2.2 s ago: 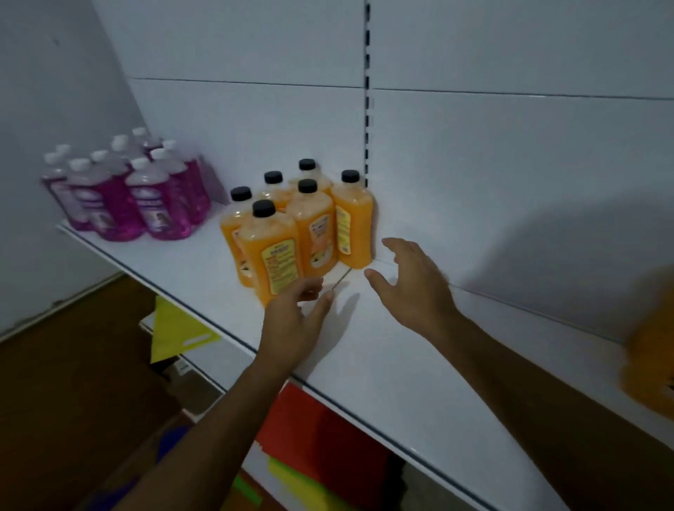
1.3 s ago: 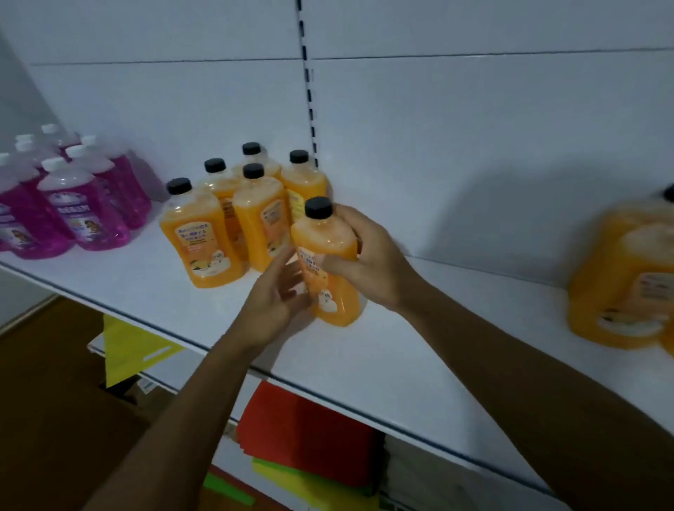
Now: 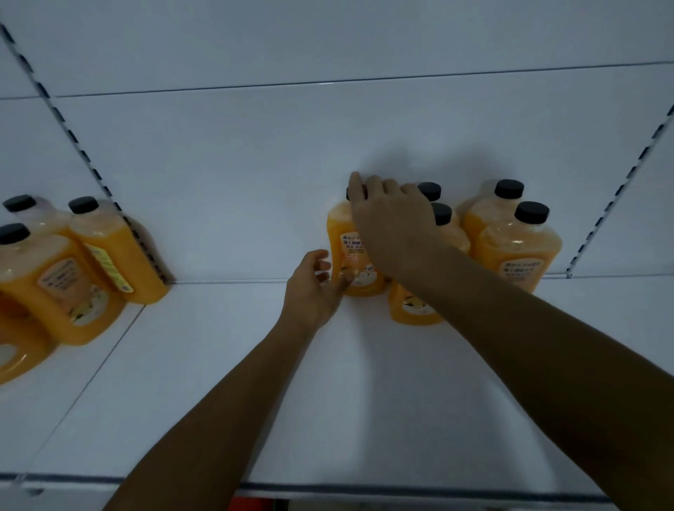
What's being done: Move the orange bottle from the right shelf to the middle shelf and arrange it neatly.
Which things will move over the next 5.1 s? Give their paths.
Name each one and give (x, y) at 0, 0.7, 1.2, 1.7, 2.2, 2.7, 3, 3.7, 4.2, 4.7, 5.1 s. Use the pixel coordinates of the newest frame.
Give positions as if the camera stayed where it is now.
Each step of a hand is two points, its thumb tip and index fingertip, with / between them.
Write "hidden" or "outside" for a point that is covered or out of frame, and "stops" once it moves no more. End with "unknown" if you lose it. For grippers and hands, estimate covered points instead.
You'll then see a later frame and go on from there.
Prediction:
orange bottle with black cap: (355, 248) (342, 221) stops
orange bottle with black cap: (119, 255) (119, 255) (119, 257) (250, 279) (346, 272) (342, 270) (342, 271) (322, 279) stops
orange bottle with black cap: (55, 287) (55, 287) (55, 287) (55, 287) (55, 287) (55, 287) (55, 287) (55, 287) (66, 283) (216, 248) (270, 246)
left hand: (354, 271)/(329, 253) (136, 317)/(121, 297) (141, 302)/(121, 272) (271, 301)/(264, 264) (345, 295)/(338, 271) (341, 291)/(337, 270) (339, 296)/(332, 265) (59, 346)/(58, 329) (90, 327)/(66, 293) (240, 282)/(232, 265) (293, 279)/(283, 264)
right hand: (375, 220)/(363, 170) (115, 265)/(145, 227) (115, 236)/(148, 221) (219, 249)/(253, 200) (322, 235)/(360, 208) (327, 238)/(357, 197) (330, 242)/(360, 197) (57, 287)/(73, 233) (8, 280)/(54, 243) (200, 223)/(212, 182) (269, 224)/(281, 187)

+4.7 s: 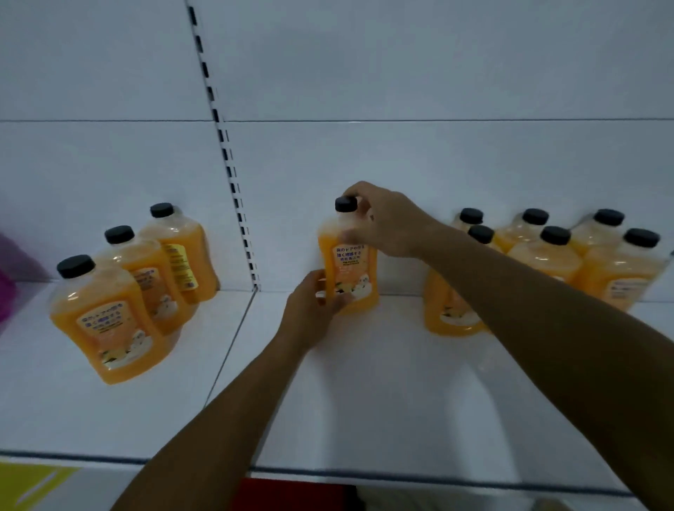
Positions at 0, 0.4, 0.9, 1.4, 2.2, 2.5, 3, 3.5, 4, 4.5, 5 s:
orange bottle with black cap: (350, 258) (392, 261) (397, 263) (391, 231) stops
orange bottle with black cap: (107, 321) (107, 321) (107, 321) (107, 321) (217, 303) (331, 279) (401, 282) (404, 284) (383, 276) stops
orange bottle with black cap: (145, 277) (145, 277) (145, 277) (145, 277) (145, 277) (145, 277) (145, 277) (145, 277) (145, 277) (131, 283) (227, 275)
left hand: (350, 291)/(336, 276) (391, 291)/(374, 277) (384, 291)/(381, 281) (224, 331)/(229, 333) (220, 324)/(200, 303) (334, 302)/(318, 278) (402, 305)/(385, 278) (400, 311)/(379, 279) (231, 314)/(221, 306) (164, 310)/(140, 297) (249, 307)/(237, 285)
right hand: (338, 235)/(342, 200) (386, 239)/(396, 207) (396, 232)/(402, 205) (191, 296)/(193, 251) (197, 287)/(195, 239) (323, 258)/(317, 210) (400, 261)/(398, 219) (404, 264)/(401, 219) (248, 278)/(248, 235) (138, 282)/(146, 223) (227, 272)/(227, 223)

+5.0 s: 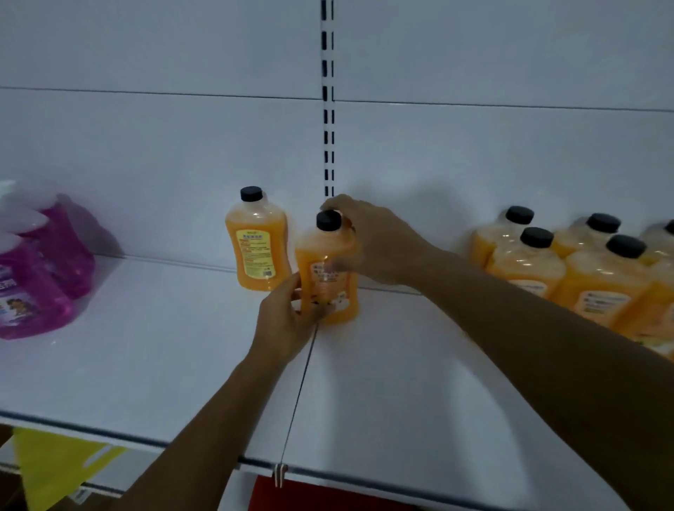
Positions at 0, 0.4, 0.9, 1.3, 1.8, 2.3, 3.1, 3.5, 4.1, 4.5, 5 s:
orange bottle with black cap: (326, 270) (431, 258) (442, 261) (438, 236) stops
orange bottle with black cap: (258, 240) (258, 240) (258, 240) (258, 240) (258, 243) (336, 261) (446, 285) (437, 289) (429, 308) (445, 285) (440, 291)
left hand: (333, 302)/(321, 279) (425, 291)/(407, 264) (419, 292)/(406, 272) (280, 260)/(253, 264) (270, 270)/(247, 257) (337, 287)/(320, 263) (437, 309)/(419, 281) (438, 321)/(415, 289) (420, 353)/(416, 305) (442, 322)/(422, 292) (430, 325)/(408, 295)
right hand: (323, 266)/(324, 212) (428, 247)/(427, 204) (445, 233)/(445, 202) (339, 237)/(345, 195) (259, 242)/(272, 205) (341, 246)/(344, 178) (465, 261)/(453, 207) (460, 271)/(439, 226) (425, 275)/(434, 251) (458, 265)/(437, 215) (450, 277)/(441, 213)

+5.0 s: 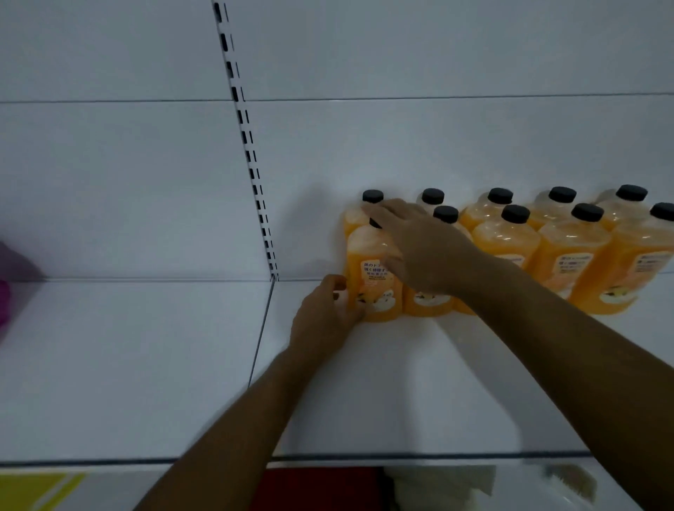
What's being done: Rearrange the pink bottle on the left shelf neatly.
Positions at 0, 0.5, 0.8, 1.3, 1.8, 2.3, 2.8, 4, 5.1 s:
pink bottle with white cap: outside outside outside outside (43, 293) (189, 246) (191, 245) (190, 223) (190, 223)
pink bottle with white cap: outside outside outside outside outside outside outside (14, 281) (168, 267)
left hand: (370, 305)/(349, 280) (198, 358)/(167, 334) outside outside (52, 295)/outside (186, 249)/(164, 220) (182, 254)/(156, 220) (17, 288)/outside (159, 295)/(118, 253)
right hand: (378, 257)/(363, 198) (191, 333)/(194, 282) (65, 375)/(82, 332) outside (42, 341)/(73, 312) (188, 284)/(210, 259) (184, 281)/(220, 254) (23, 320)/(29, 302) (171, 298)/(213, 283)

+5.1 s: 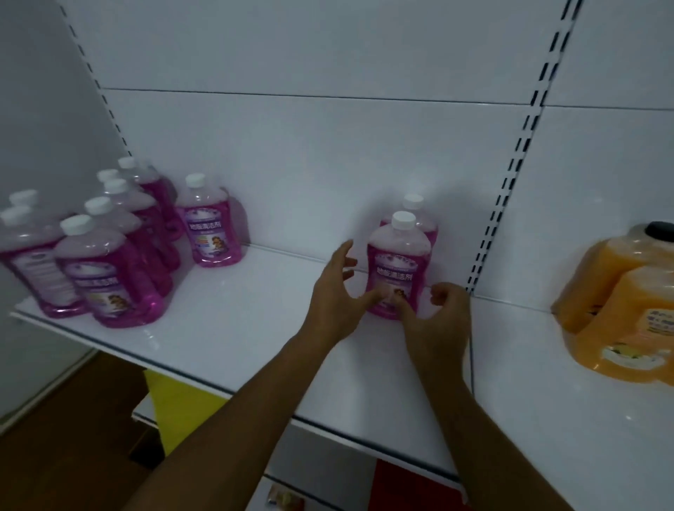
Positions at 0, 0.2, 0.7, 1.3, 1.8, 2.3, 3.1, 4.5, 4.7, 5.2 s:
pink bottle with white cap: (209, 221) (209, 221) (197, 209) (273, 222) (336, 226) (326, 209) stops
pink bottle with white cap: (105, 274) (105, 274) (105, 274) (105, 274) (105, 274) (105, 274) (105, 274) (284, 248) (290, 249) (244, 243)
left hand: (389, 290)/(352, 242) (325, 292)/(292, 254) (231, 238)/(187, 210) (290, 235)/(268, 215) (348, 240)/(325, 220) (299, 234)/(281, 219) (268, 275)/(259, 254) (303, 265)/(289, 240) (311, 289)/(310, 266) (299, 277)/(301, 275)
right hand: (393, 294)/(430, 288) (378, 303)/(393, 305) (229, 259)/(256, 235) (279, 252)/(292, 240) (343, 261)/(352, 246) (321, 267)/(348, 244) (289, 279)/(308, 242) (296, 277)/(332, 251) (310, 244)/(334, 203) (258, 241)/(265, 200)

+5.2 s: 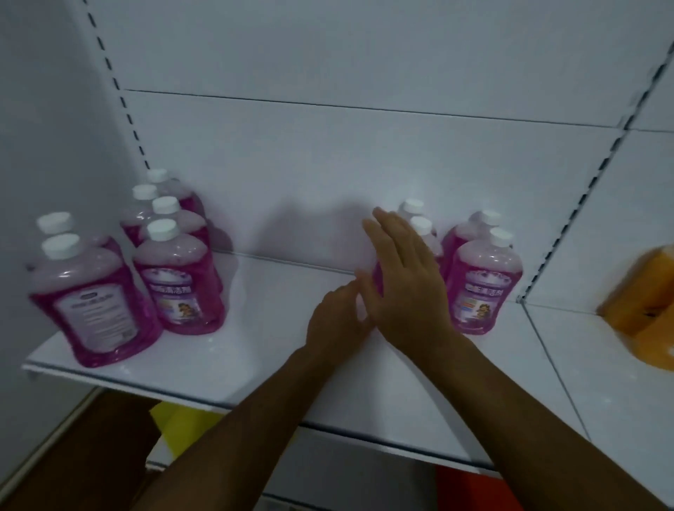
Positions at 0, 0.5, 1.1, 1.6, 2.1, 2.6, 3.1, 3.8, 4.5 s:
pink bottle with white cap: (179, 279) (163, 286) (297, 257) (343, 235) (332, 233) (298, 243) stops
pink bottle with white cap: (184, 223) (184, 223) (184, 223) (184, 223) (184, 223) (175, 257) (283, 248) (341, 258) (338, 255)
left hand: (375, 297)/(368, 294) (200, 337)/(200, 339) (312, 279)/(294, 261) (354, 262)/(339, 247) (330, 271)/(315, 253) (213, 319)/(206, 306) (297, 292)/(281, 262) (350, 289)/(338, 268) (162, 334)/(164, 331)
right hand: (358, 265)/(369, 221) (145, 271)/(150, 212) (300, 247)/(301, 209) (352, 223)/(352, 196) (358, 215)/(349, 183) (169, 251)/(157, 198) (280, 241)/(278, 195) (344, 244)/(344, 207) (92, 307)/(90, 238)

